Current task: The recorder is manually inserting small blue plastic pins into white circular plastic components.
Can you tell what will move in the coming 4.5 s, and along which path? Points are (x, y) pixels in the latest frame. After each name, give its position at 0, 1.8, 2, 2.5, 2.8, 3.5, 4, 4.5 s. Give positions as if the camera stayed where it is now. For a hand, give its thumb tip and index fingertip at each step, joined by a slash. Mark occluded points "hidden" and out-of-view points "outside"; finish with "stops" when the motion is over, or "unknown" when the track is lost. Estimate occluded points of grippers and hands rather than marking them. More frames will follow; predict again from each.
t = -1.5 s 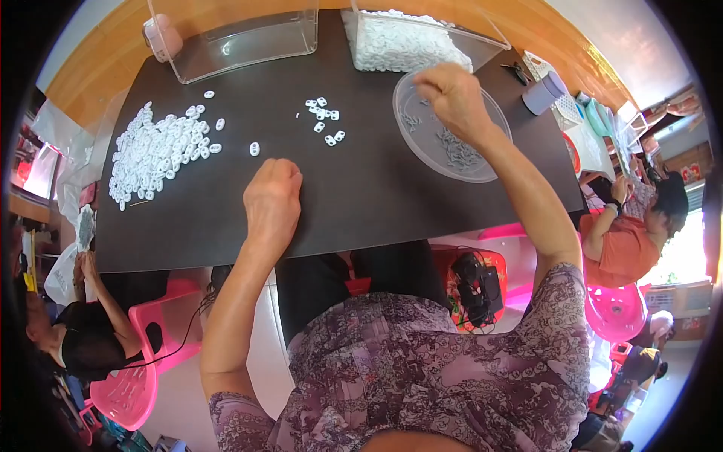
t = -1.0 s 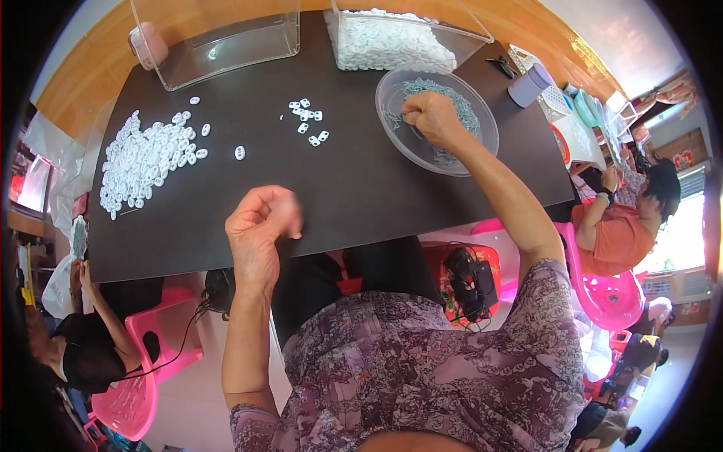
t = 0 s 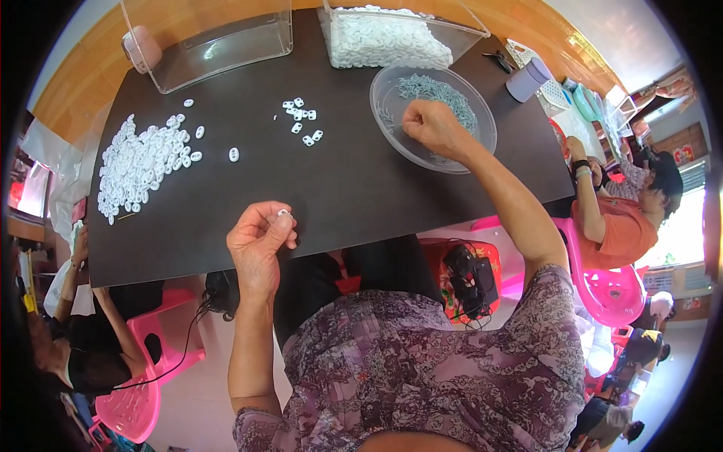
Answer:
white two-hole plastic insert: (284, 212) (282, 228) (283, 229) (277, 227) (276, 227) (265, 222) (244, 213) (240, 216)
small blue pin: hidden (289, 226) (290, 225) (279, 226) (272, 222) (257, 212) (248, 207) (244, 210)
white oval plastic shell: (234, 155) (234, 155) (234, 155) (234, 155) (234, 155) (234, 155) (234, 155) (243, 167)
left hand: (288, 213)/(287, 209) (281, 229)/(284, 222) (282, 231)/(286, 226) (279, 232)/(280, 227) (278, 233)/(277, 225) (270, 227)/(266, 222) (242, 217)/(244, 208) (239, 219)/(240, 209)
right hand: (408, 126)/(412, 124) (296, 225)/(292, 220) (296, 225)/(291, 218) (285, 223)/(281, 216) (282, 216)/(282, 213) (274, 215)/(274, 213) (251, 151)/(249, 140) (250, 170)/(249, 160)

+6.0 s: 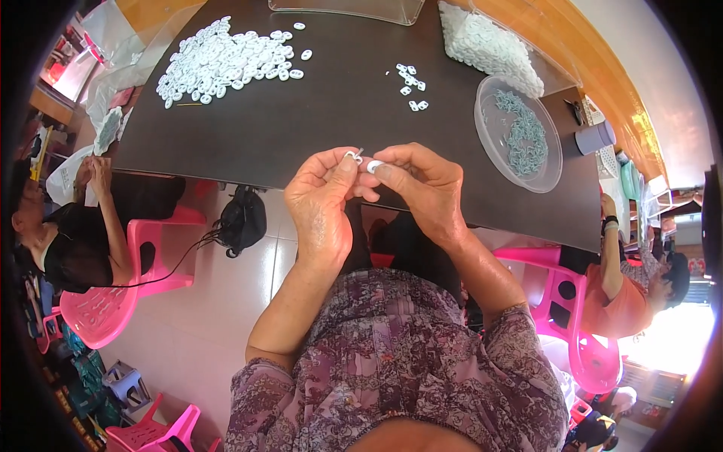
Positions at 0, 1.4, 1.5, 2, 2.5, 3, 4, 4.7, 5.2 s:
white two-hole plastic insert: (354, 157) (354, 168) (354, 169) (357, 172) (359, 175) (362, 174) (355, 181) (355, 191) (355, 199)
small blue pin: (360, 151) (361, 164) (360, 167) hidden hidden hidden hidden hidden hidden
white oval plastic shell: (374, 166) (366, 154) (361, 158) (357, 163) (359, 166) (362, 166) (354, 173) (356, 183) (355, 190)
left hand: (349, 156)/(353, 152) (355, 170)/(354, 161) (356, 170)/(356, 162) (350, 169)/(352, 153) (351, 171)/(353, 156) (353, 169)/(354, 154) (340, 172)/(347, 163) (336, 188)/(347, 174) (335, 198)/(346, 182)
right hand: (383, 169)/(379, 157) (376, 156)/(376, 150) (373, 161)/(372, 154) (369, 167)/(365, 160) (370, 175)/(366, 162) (366, 182)/(368, 161) (360, 187)/(361, 162) (352, 196)/(365, 172) (351, 203)/(362, 182)

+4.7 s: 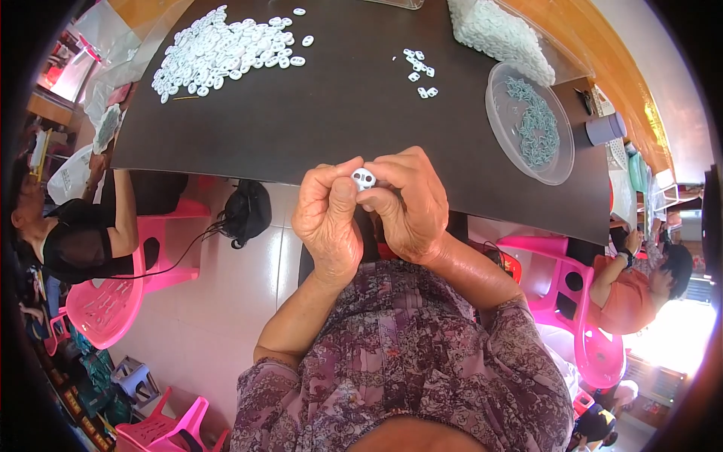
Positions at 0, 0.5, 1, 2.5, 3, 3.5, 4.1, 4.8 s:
white two-hole plastic insert: (433, 92) (433, 92) (433, 92) (433, 92) (431, 111) (419, 150) (415, 156) (408, 149)
left hand: (342, 183)/(353, 167) (341, 194)/(353, 176) (349, 189)/(356, 175) (368, 104)/(383, 71) (374, 118)/(377, 109) (411, 153)/(413, 147) (405, 154)/(401, 152) (398, 149)/(398, 146)
right hand: (360, 190)/(373, 165) (358, 198)/(370, 176) (359, 188)/(369, 173) (462, 91)/(457, 80) (434, 111)/(436, 111) (422, 149)/(414, 153) (506, 128)/(506, 122) (512, 124)/(515, 122)

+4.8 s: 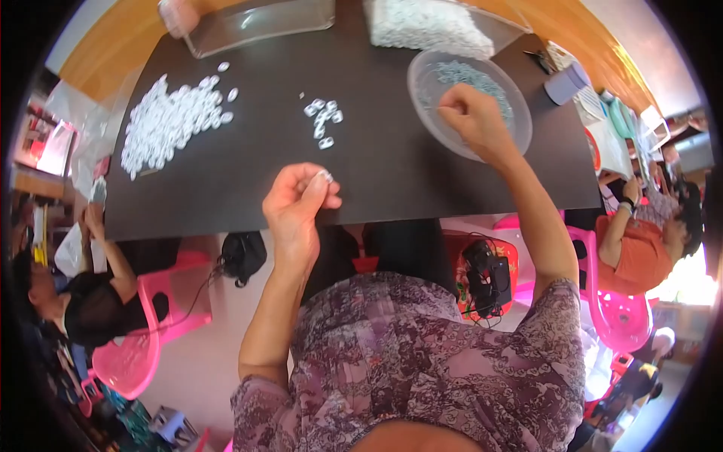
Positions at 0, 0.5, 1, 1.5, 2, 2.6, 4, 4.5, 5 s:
white two-hole plastic insert: (325, 175) (308, 186) (298, 195) (287, 199) (278, 199) (268, 201) (261, 200) (263, 197) (237, 179)
small blue pin: hidden (323, 184) (314, 190) (304, 194) (293, 195) (286, 193) (279, 192) (266, 181) (254, 169)
left hand: (322, 175)/(323, 172) (312, 184)/(316, 177) (306, 191)/(311, 186) (297, 195)/(301, 189) (286, 196)/(291, 192) (278, 195)/(284, 190) (271, 193)/(277, 188) (275, 192)/(280, 189) (245, 178)/(249, 171)
right hand: (444, 112)/(447, 109) (334, 184)/(328, 177) (320, 190)/(319, 179) (309, 194)/(307, 184) (298, 190)/(296, 183) (291, 187)/(290, 187) (285, 184)/(285, 190) (283, 184)/(290, 190) (240, 110)/(242, 106)

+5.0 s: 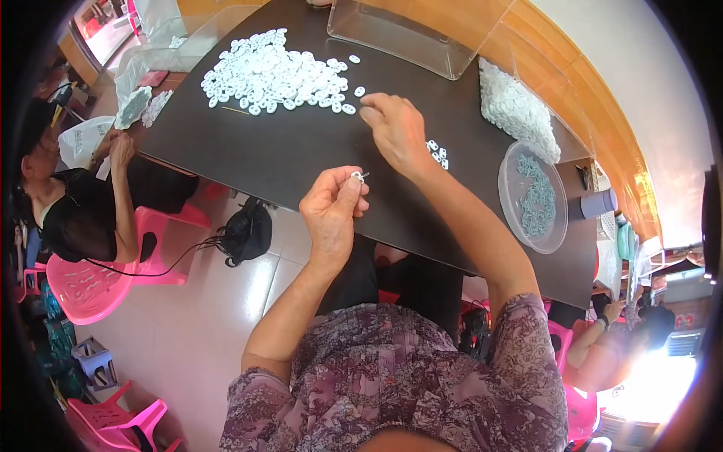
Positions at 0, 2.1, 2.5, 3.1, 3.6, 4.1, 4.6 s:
white two-hole plastic insert: (357, 176) (384, 206) (385, 207) (391, 207) (395, 209) stops
small blue pin: (366, 174) (390, 203) hidden hidden hidden hidden hidden
white oval plastic shell: (349, 108) (393, 194) (389, 200) (394, 200) (397, 202) stops
left hand: (354, 177)/(358, 172) (384, 207)/(386, 197) (383, 207)/(384, 192) (383, 203)/(385, 188) (386, 205)/(391, 192) (385, 205)/(389, 197) (387, 207)/(391, 199)
right hand: (367, 111)/(367, 108) (400, 197)/(397, 188) (402, 204)/(396, 195) (401, 217)/(401, 195) stops

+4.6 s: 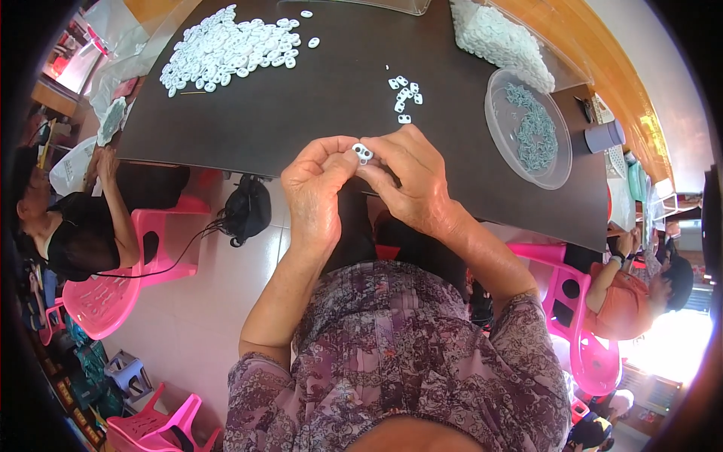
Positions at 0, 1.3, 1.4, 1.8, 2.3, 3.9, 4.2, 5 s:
white two-hole plastic insert: (361, 159) (357, 171) (359, 172) (359, 177) (357, 182) hidden hidden hidden
white oval plastic shell: (361, 151) (357, 162) (359, 165) (359, 169) (356, 173) hidden hidden hidden
left hand: (350, 152)/(355, 143) (341, 170)/(344, 152) (344, 173)/(347, 154) (344, 178)/(347, 159) (338, 183)/(343, 165) unknown
right hand: (368, 164)/(367, 141) (355, 176)/(365, 149) (357, 177)/(368, 151) (351, 180)/(365, 156) (356, 183)/(362, 155) (555, 50)/(555, 44) (562, 26)/(566, 24) (418, 119)/(415, 109)

